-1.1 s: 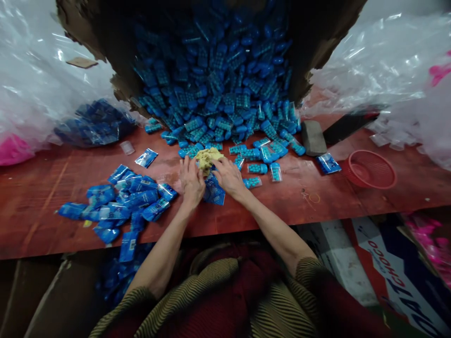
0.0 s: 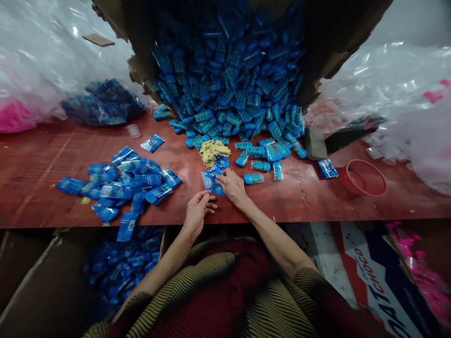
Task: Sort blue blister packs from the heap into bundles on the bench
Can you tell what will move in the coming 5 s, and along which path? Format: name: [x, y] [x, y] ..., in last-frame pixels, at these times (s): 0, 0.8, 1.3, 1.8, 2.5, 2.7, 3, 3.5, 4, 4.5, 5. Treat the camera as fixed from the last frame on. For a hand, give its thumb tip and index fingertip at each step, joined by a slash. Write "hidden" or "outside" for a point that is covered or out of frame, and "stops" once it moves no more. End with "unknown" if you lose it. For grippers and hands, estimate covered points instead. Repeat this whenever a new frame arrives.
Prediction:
blue printed plastic sleeve: [217, 189] [216, 192] [216, 190] [217, 192] [223, 200] [224, 199] [220, 200] [217, 196] stops
small blue dotted bottle: [254, 178] [254, 178] [254, 178] [254, 178] [254, 178] [254, 178] [250, 179] [251, 174] [237, 190] stops
left hand: [212, 194]/[211, 193] [215, 191]/[214, 192] [217, 191]/[214, 193] [217, 187]/[217, 194] [221, 197]/[219, 203] [218, 195]/[216, 203] [213, 193]/[212, 200] [209, 194]/[212, 198] [210, 192]/[214, 198] [208, 187]/[212, 191] [209, 186]/[212, 190]
right hand: [217, 182]/[216, 178] [218, 192]/[216, 195] [218, 191]/[219, 197] [220, 188]/[221, 198] [224, 189]/[225, 183] [230, 187]/[226, 182] [249, 185]/[247, 175] [247, 177]/[247, 167] [242, 190]/[241, 177] [240, 197]/[242, 181] [239, 200]/[244, 184]

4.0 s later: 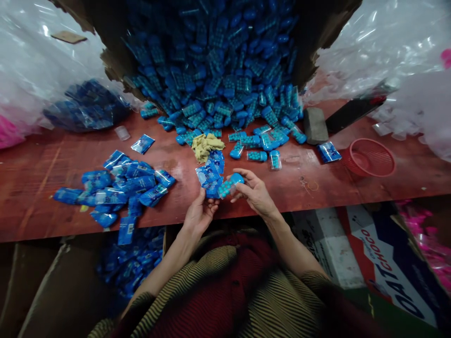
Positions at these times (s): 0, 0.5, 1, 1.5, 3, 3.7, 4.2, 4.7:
blue printed plastic sleeve: [213, 192] [211, 190] [211, 190] [202, 187] [218, 192] [218, 191] stops
small blue dotted bottle: [230, 185] [229, 186] [229, 188] [219, 195] [222, 195] [222, 193] [220, 192] [217, 190]
left hand: [204, 188]/[209, 194] [201, 184]/[206, 187] [201, 183]/[206, 187] [208, 184]/[209, 184] [223, 194]/[231, 193] [229, 195]/[233, 194] [223, 190]/[231, 194] [223, 191]/[223, 187]
right hand: [235, 184]/[234, 171] [233, 192]/[235, 174] [233, 196]/[237, 178] [220, 205]/[222, 191] [227, 209]/[214, 180] [227, 202]/[216, 180] [226, 199]/[216, 181] [222, 198]/[218, 188]

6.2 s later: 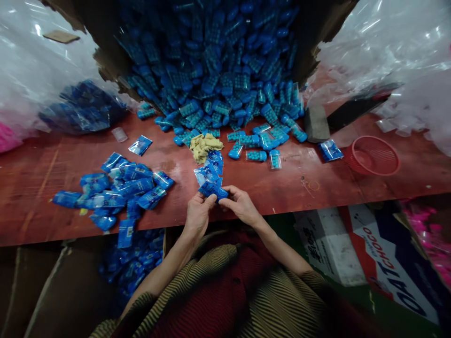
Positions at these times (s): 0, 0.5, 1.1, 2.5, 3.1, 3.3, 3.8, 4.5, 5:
blue printed plastic sleeve: [213, 191] [216, 193] [216, 196] [199, 197] hidden hidden hidden hidden hidden
small blue dotted bottle: [214, 192] [217, 193] [216, 196] [199, 197] hidden hidden hidden hidden hidden
left hand: [218, 195]/[215, 189] [213, 191]/[213, 188] [217, 194]/[215, 194] [199, 192]/[200, 193] [188, 188]/[192, 188] [190, 186]/[192, 184] [186, 167]/[187, 165] [202, 181]/[197, 178] [206, 181]/[205, 185]
right hand: [218, 201]/[217, 193] [227, 197]/[220, 192] [218, 193]/[220, 192] [211, 201]/[206, 193] [210, 179]/[207, 172] [209, 178]/[207, 171] [198, 154]/[196, 147] [211, 176]/[209, 173] [210, 173]/[209, 175]

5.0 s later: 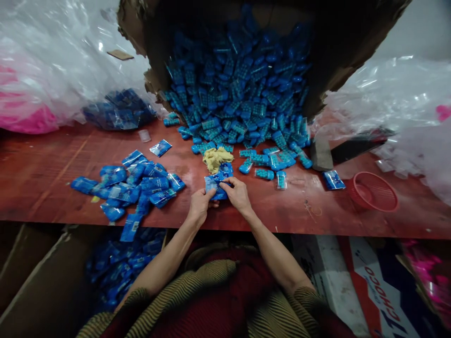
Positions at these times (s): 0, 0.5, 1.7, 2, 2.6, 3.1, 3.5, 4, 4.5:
blue printed plastic sleeve: [218, 192] [215, 194] [228, 199] [226, 199] [219, 200] [221, 202] [223, 204] [217, 201] [218, 200]
small blue dotted bottle: [264, 174] [264, 174] hidden hidden [248, 189] [240, 206] [238, 208] [232, 206] [225, 207]
small blue dotted bottle: [247, 154] [247, 154] [247, 151] [241, 162] stops
left hand: [218, 188]/[215, 192] [213, 191]/[210, 192] [224, 197]/[221, 200] [222, 194]/[219, 199] [214, 195]/[215, 200] [217, 197]/[217, 201] [218, 196]/[216, 202] [219, 197]/[215, 195] [220, 196]/[219, 193]
right hand: [221, 182]/[219, 184] [224, 185]/[224, 179] [244, 155]/[246, 151] [242, 169]/[243, 161] [239, 193]/[236, 177] [232, 211]/[227, 196] [228, 215]/[229, 189] [230, 209]/[227, 196] [228, 208]/[224, 199]

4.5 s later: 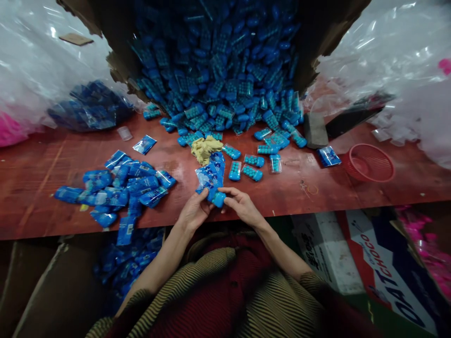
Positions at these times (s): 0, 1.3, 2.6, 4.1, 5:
left hand: [211, 188]/[211, 186] [218, 190]/[220, 185] [224, 192]/[226, 189] [220, 195]/[219, 188] [219, 195]/[217, 189]
right hand: [221, 200]/[216, 191] [228, 199]/[217, 176] [230, 201]/[220, 176] [221, 200]/[218, 184] [218, 202]/[218, 184]

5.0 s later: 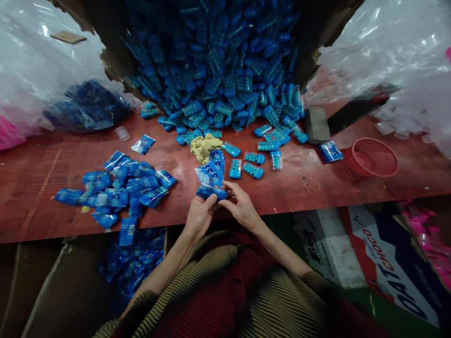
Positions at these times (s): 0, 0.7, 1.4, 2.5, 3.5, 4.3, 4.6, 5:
blue printed plastic sleeve: [211, 192] [211, 192] [212, 190] [117, 185] hidden hidden hidden hidden
small blue dotted bottle: [214, 193] [213, 192] [212, 191] [117, 185] hidden hidden hidden hidden
bunch of blue sleeved bottles: [118, 189] [118, 189] [118, 189] [118, 189] [118, 189] [106, 202] [99, 202] [101, 197]
left hand: [219, 194]/[217, 188] [218, 193]/[216, 188] [212, 187]/[212, 184] [133, 184]/[106, 180] [194, 156]/[190, 146] [159, 201]/[157, 193] [159, 205]/[145, 190] [195, 155]/[191, 143]
right hand: [218, 201]/[218, 182] [216, 202]/[213, 185] [223, 192]/[221, 180] [219, 194]/[214, 188] [214, 182]/[212, 175] [215, 182]/[213, 175] [214, 177]/[213, 161] [197, 154]/[197, 140]

